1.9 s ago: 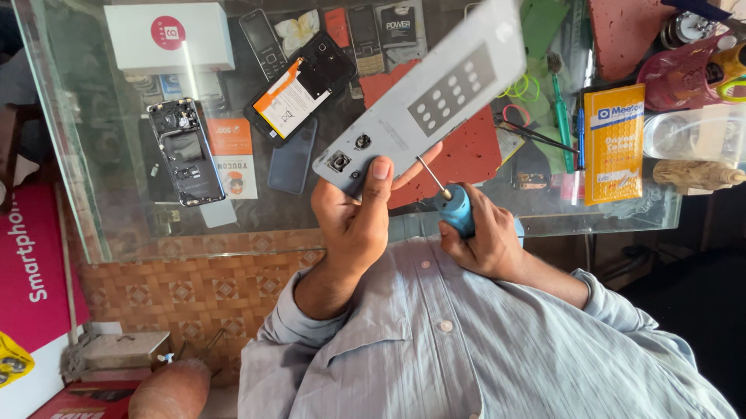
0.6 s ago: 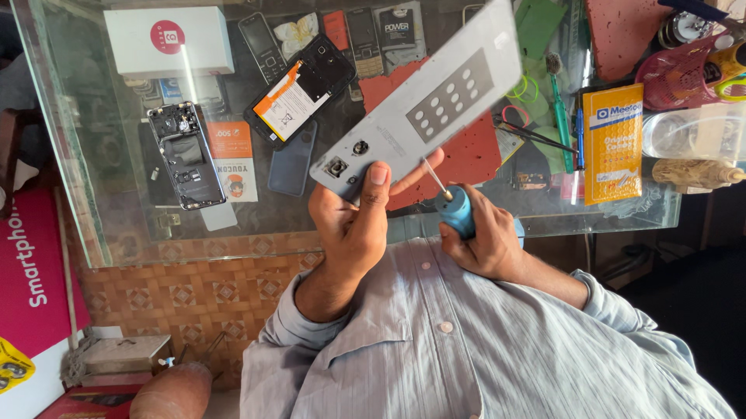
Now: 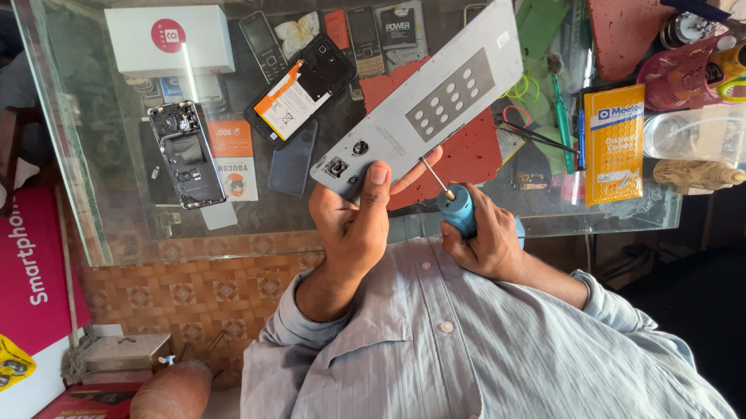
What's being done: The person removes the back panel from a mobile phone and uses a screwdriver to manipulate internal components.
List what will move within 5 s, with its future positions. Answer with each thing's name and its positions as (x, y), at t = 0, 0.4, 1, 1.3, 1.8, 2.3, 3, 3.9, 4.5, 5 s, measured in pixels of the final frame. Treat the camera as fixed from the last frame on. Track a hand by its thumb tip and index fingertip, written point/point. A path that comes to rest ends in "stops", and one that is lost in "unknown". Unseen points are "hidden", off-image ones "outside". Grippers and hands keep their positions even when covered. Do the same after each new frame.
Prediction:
grey phone back panel: (420, 105) (420, 106) (422, 106) (423, 110) (423, 110) (424, 111) (446, 90) (430, 90) (428, 88) (432, 93)
blue electric screwdriver tool: (459, 211) (457, 213) (459, 213) (458, 213) (461, 212) (461, 212) (477, 199) (468, 201) stops
left hand: (381, 169)/(387, 149) (381, 171)/(388, 147) (383, 171)/(392, 150) (383, 172)/(390, 149) (382, 175)/(390, 157) (386, 173)/(399, 154) (411, 139)/(419, 122) (398, 138)/(403, 102) (396, 141)/(403, 112) (399, 145)/(408, 131)
right hand: (445, 224)/(461, 182) (445, 228)/(459, 184) (445, 227)/(460, 184) (446, 227)/(461, 184) (447, 225)/(462, 184) (447, 226)/(463, 184) (464, 210)/(481, 174) (458, 215)/(474, 176) stops

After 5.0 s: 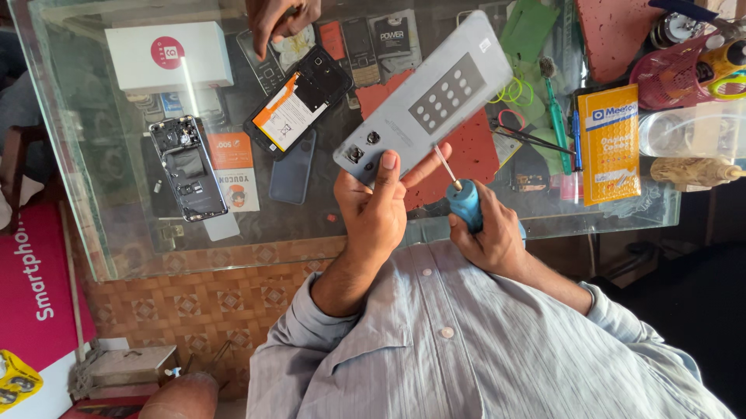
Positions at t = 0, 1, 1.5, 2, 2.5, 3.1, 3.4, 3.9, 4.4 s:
grey phone back panel: (423, 101) (424, 101) (426, 108) (436, 161) (402, 119) (450, 164) (462, 160) (456, 149) (459, 148)
blue electric screwdriver tool: (465, 205) (466, 205) (471, 201) (542, 156) (484, 177) (521, 165) (531, 155) (458, 208) (457, 209)
left hand: (392, 153)/(401, 139) (395, 158)/(397, 133) (391, 163)/(390, 140) (396, 154)/(376, 117) (377, 142)/(414, 105) (430, 166)/(421, 126) (438, 172)/(438, 145) (421, 163)/(421, 141) (426, 164)/(424, 146)
right hand: (454, 220)/(470, 180) (454, 219)/(471, 181) (459, 214)/(474, 177) (504, 165)/(527, 136) (457, 186)/(473, 152) (493, 175)/(506, 145) (504, 158)/(517, 133) (447, 225)/(464, 179) (445, 224)/(464, 183)

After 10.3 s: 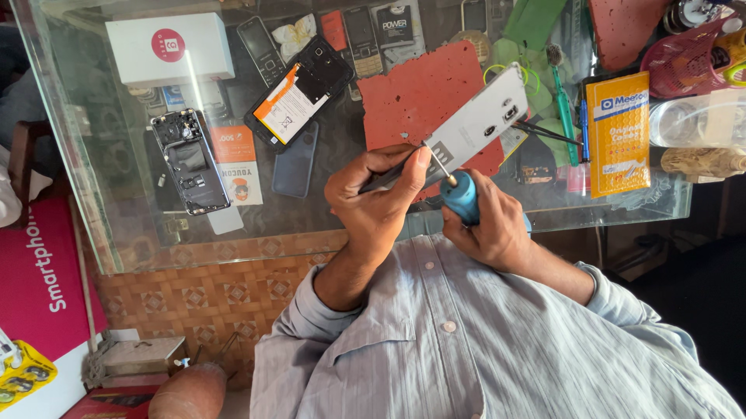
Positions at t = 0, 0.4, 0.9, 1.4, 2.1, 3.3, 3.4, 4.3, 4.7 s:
grey phone back panel: (451, 137) (452, 138) (452, 139) (449, 138) (450, 138) (441, 138) (443, 138) (424, 189) (409, 207)
blue electric screwdriver tool: (462, 197) (463, 195) (464, 193) (464, 194) (465, 192) (467, 187) (465, 189) (488, 180) (474, 204)
left hand: (422, 156)/(413, 158) (421, 155)/(412, 156) (422, 155)/(412, 163) (420, 155)/(406, 169) (420, 158)/(406, 168) (409, 154)/(402, 137) (409, 154)/(405, 137) (423, 192)/(438, 118) (415, 187)/(440, 117)
right hand: (450, 210)/(468, 170) (449, 209)/(469, 169) (451, 208)/(471, 168) (451, 208)/(469, 167) (452, 207)/(472, 167) (454, 201)/(469, 159) (453, 203)/(468, 162) (493, 174)/(465, 157) (464, 219)/(476, 171)

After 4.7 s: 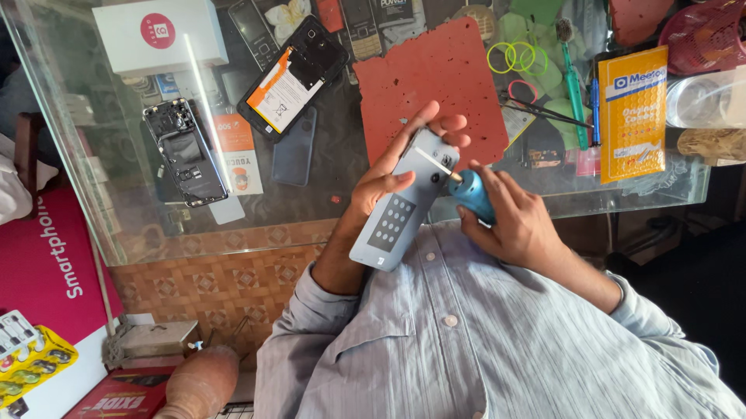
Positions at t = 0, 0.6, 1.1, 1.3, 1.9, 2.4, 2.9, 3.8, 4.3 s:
grey phone back panel: (404, 200) (422, 196) (427, 190) (427, 190) (426, 190) (423, 181) (418, 161) stops
blue electric screwdriver tool: (473, 196) (467, 200) (470, 197) (471, 196) (474, 193) (480, 180) (476, 171) stops
left hand: (410, 179)/(437, 104) (423, 161)/(435, 94) (428, 156)/(430, 93) (427, 155)/(429, 96) (427, 158)/(432, 104) (422, 151)/(434, 139) (419, 134)/(421, 145) (420, 130)/(405, 155) (419, 130)/(401, 159)
right hand: (463, 211)/(475, 160) (457, 213)/(470, 167) (461, 213)/(474, 163) (463, 209)/(476, 159) (467, 210)/(478, 159) (475, 195)/(485, 145) (469, 181)/(479, 138) stops

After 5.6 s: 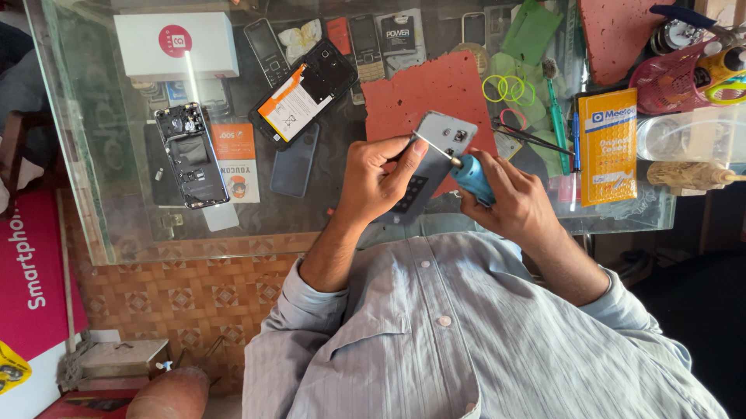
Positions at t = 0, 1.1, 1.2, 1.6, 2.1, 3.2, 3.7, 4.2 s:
left hand: (424, 142)/(419, 158) (425, 144)/(425, 127) (424, 142)/(426, 128) (422, 140)/(428, 138) (425, 138)/(424, 124) (422, 139)/(425, 125) (423, 136)/(420, 113) (423, 138)/(425, 121)

